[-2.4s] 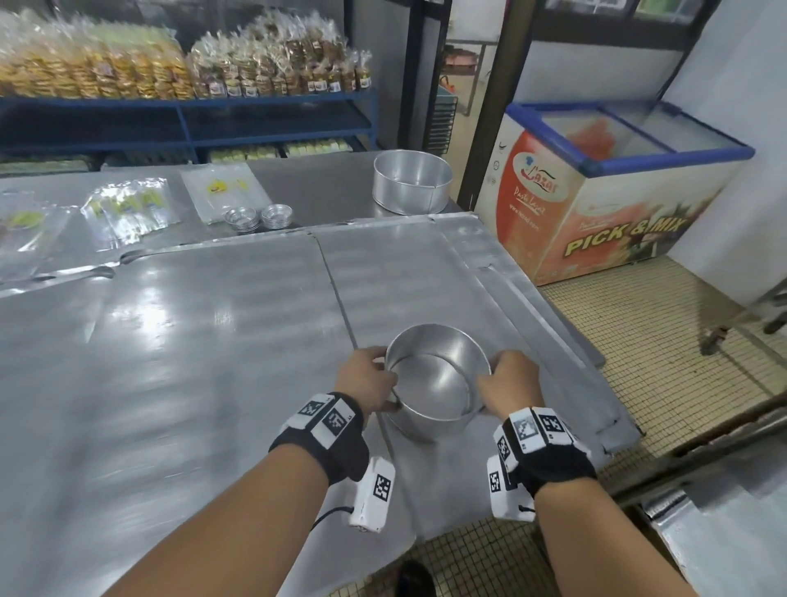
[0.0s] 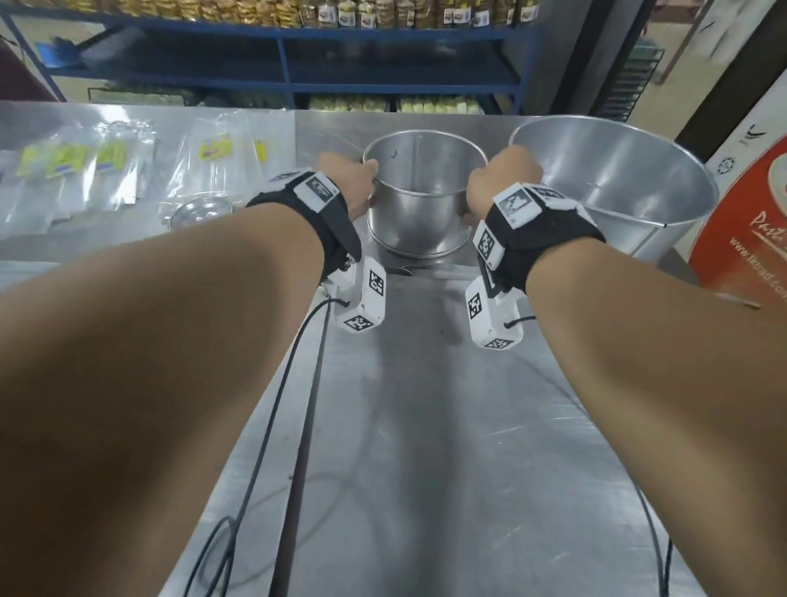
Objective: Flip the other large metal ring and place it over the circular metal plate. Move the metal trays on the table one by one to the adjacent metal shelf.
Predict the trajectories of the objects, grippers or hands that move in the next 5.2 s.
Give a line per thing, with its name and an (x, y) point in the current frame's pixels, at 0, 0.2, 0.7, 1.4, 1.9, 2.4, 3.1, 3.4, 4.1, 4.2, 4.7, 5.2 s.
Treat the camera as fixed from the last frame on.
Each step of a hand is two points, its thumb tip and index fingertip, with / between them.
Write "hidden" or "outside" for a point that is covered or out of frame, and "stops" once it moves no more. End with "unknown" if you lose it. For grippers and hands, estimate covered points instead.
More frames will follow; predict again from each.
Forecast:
large flat metal tray: (258, 449) (258, 449) (258, 449) (241, 460) (235, 466) (292, 482) (386, 489) (426, 491) (443, 480) (440, 484) (441, 492) (414, 513)
left hand: (380, 162)/(369, 174) (371, 208)/(369, 203) (181, 523)/(196, 464) unknown
right hand: (484, 170)/(482, 184) (493, 206)/(491, 217) (338, 493)/(360, 472) unknown

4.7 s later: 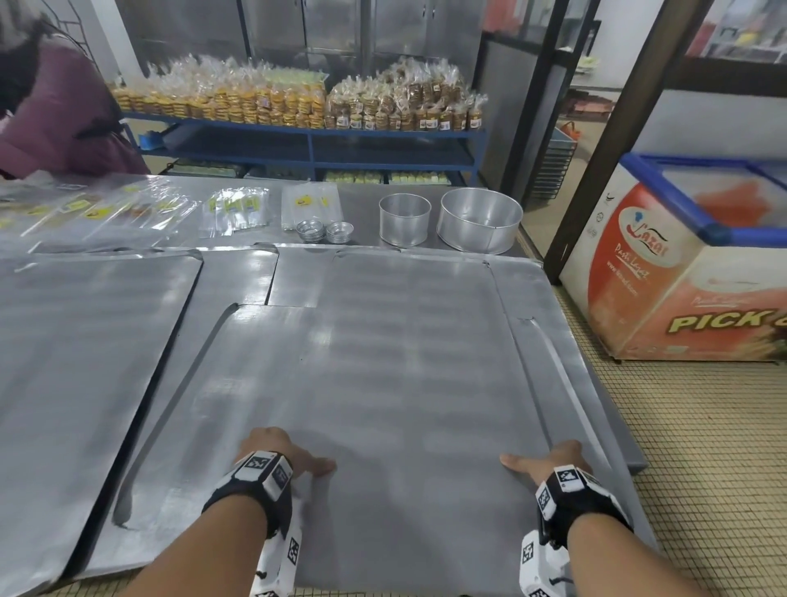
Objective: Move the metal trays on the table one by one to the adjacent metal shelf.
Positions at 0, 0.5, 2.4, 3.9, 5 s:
large flat metal tray: (418, 384) (379, 400) (272, 475) outside outside
left hand: (341, 462)/(288, 459) (278, 468)/(233, 463) (167, 438)/(153, 433) outside outside
right hand: (504, 463)/(562, 458) (465, 502)/(504, 514) outside unknown

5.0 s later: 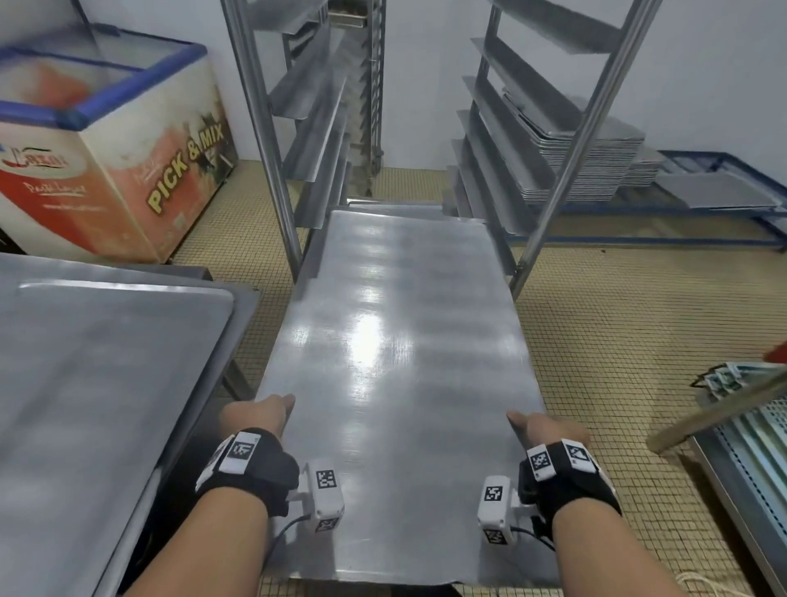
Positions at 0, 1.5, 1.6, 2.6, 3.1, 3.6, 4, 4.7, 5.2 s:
large flat metal tray: (403, 359) (412, 209) (412, 210) (414, 216) (418, 181) (419, 165) (414, 167) (354, 230) (354, 230)
large flat metal tray: (80, 406) (80, 406) (80, 406) (80, 406) (80, 406) (80, 406) (80, 406) (80, 406) outside
left hand: (300, 398)/(273, 414) (332, 264)/(312, 277) (331, 262)/(315, 276) (344, 338)/(359, 298) (355, 298)/(361, 259) (359, 272)/(364, 241) (355, 268)/(361, 237) (219, 372)/(215, 368) (32, 582)/outside
right hand: (507, 414)/(540, 424) (479, 269)/(504, 283) (477, 267)/(496, 282) (470, 346)/(468, 308) (464, 299)/(461, 268) (460, 274)/(457, 245) (461, 273)/(456, 242) (334, 323)/(337, 317) (148, 432)/(154, 412)

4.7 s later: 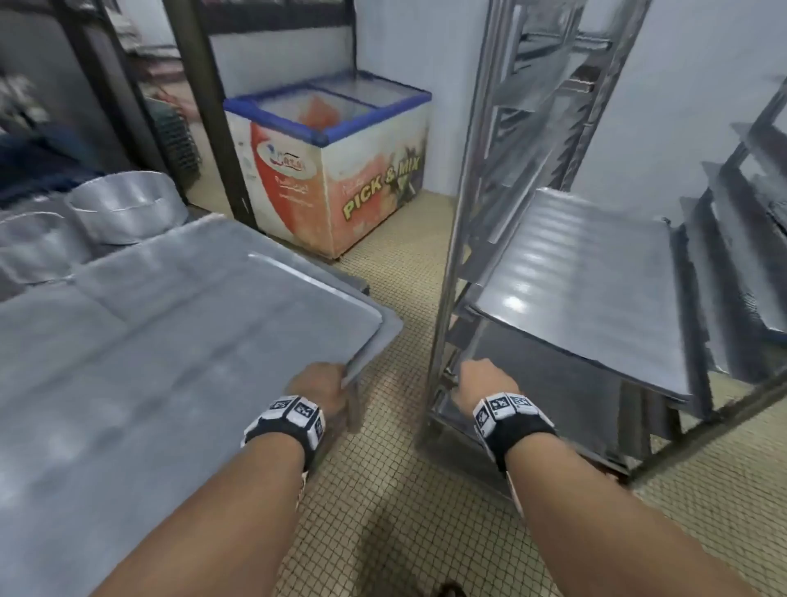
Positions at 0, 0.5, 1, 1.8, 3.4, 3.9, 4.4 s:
large flat metal tray: (172, 394) (143, 430) (173, 397) (150, 404) (205, 538) (221, 533) (192, 542)
left hand: (345, 387)/(343, 380) (168, 492)/(130, 464) (192, 471)/(133, 463) outside outside unknown
right hand: (461, 388)/(465, 382) (278, 413)/(287, 397) (264, 396)/(275, 360) (211, 452)/(234, 437) (316, 580)/(339, 566) outside/(387, 587) (367, 590)/(381, 576)

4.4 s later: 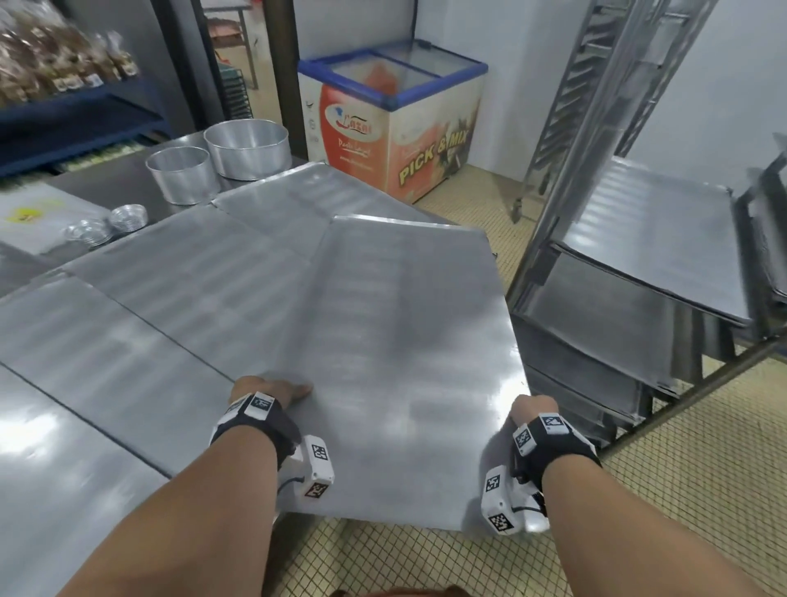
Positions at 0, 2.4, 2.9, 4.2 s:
large flat metal tray: (403, 357) outside outside outside
left hand: (310, 384)/(278, 392) outside outside outside
right hand: (521, 400)/(523, 401) (271, 542)/(283, 530) (191, 576)/(207, 553) (143, 523)/(149, 523)

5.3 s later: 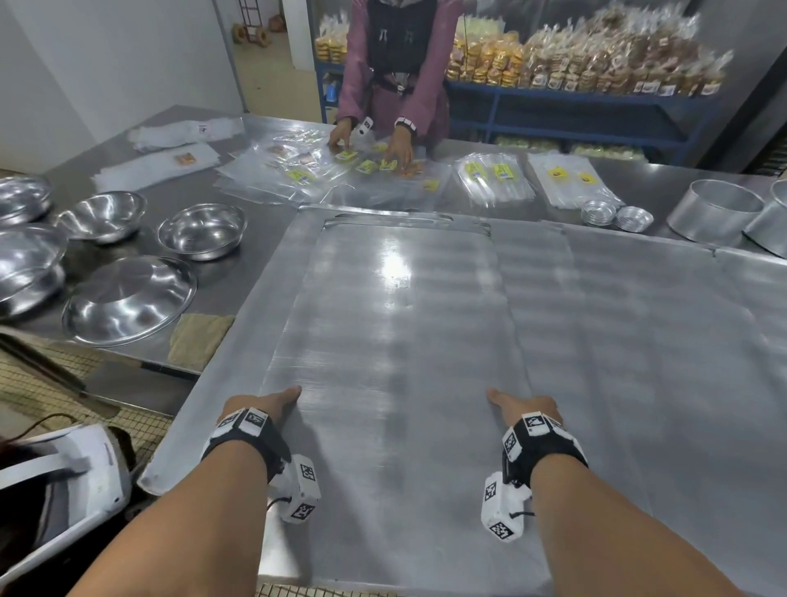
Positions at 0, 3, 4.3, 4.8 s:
left hand: (309, 390)/(272, 422) outside outside unknown

